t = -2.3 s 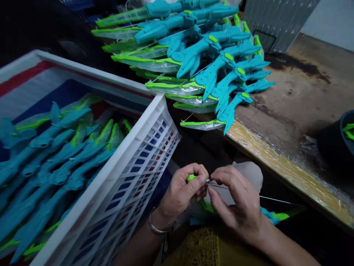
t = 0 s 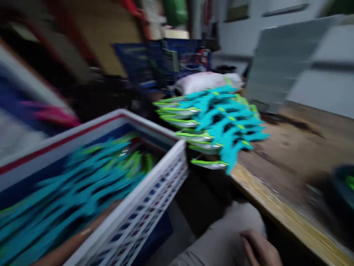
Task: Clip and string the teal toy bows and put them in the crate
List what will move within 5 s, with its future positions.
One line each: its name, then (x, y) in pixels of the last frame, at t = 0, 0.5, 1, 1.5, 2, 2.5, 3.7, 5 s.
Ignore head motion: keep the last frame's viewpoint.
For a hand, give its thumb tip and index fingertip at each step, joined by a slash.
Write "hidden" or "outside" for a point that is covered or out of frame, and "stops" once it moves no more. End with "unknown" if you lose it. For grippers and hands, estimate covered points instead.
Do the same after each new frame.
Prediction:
teal toy bow: hidden hidden (256, 176) (270, 194) (266, 201) (263, 205) (255, 170) (265, 182)
green plastic clip: hidden hidden hidden outside (275, 206) (272, 212) (251, 170) hidden

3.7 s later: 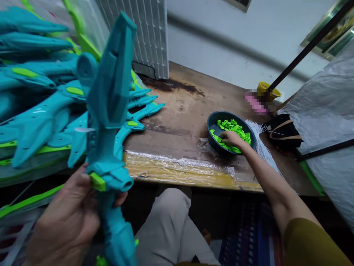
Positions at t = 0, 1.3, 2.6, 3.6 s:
teal toy bow: (108, 176) (94, 206) (111, 199) (120, 193)
green plastic clip: hidden (87, 241) (124, 206) (125, 199)
left hand: (101, 161)/(109, 166) (107, 190)/(126, 187) (111, 188)/(142, 194) (133, 180)/(140, 198)
right hand: (217, 134)/(220, 134) (100, 244)/(76, 241) (127, 208)/(114, 207) (129, 199)/(120, 201)

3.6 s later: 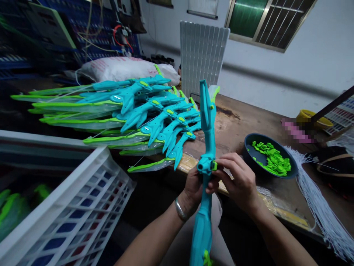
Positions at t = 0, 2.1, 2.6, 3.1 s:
teal toy bow: (207, 166) (200, 222) (215, 224) (214, 255)
white bow string: hidden hidden (245, 211) (219, 217)
left hand: (210, 162)/(210, 175) (208, 224)/(201, 217) (216, 216)/(219, 224) (216, 254)/(215, 252)

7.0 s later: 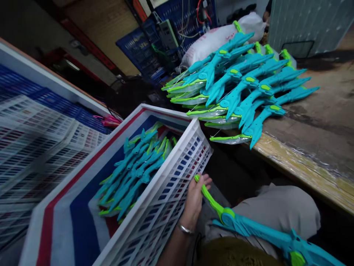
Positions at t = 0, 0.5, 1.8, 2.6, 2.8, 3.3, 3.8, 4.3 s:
teal toy bow: (293, 248) outside (252, 242) (247, 239) (240, 231) (245, 230) stops
white bow string: hidden (326, 239) hidden (292, 240) (286, 225) (280, 222) (277, 220) (282, 224)
left hand: (203, 173)/(199, 173) (195, 186)/(219, 192) unknown

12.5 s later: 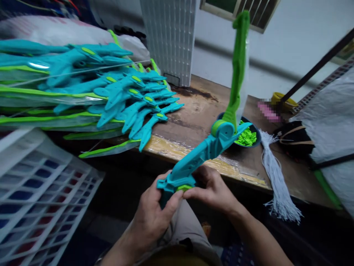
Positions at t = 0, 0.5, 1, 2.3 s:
teal toy bow: (176, 183) (166, 158) (157, 137) (168, 173)
green plastic clip: (184, 188) (171, 160) (161, 137) (173, 171)
right hand: (180, 194)/(184, 176) (225, 129)/(225, 130) (228, 128)/(230, 129) (184, 225)/(179, 220)

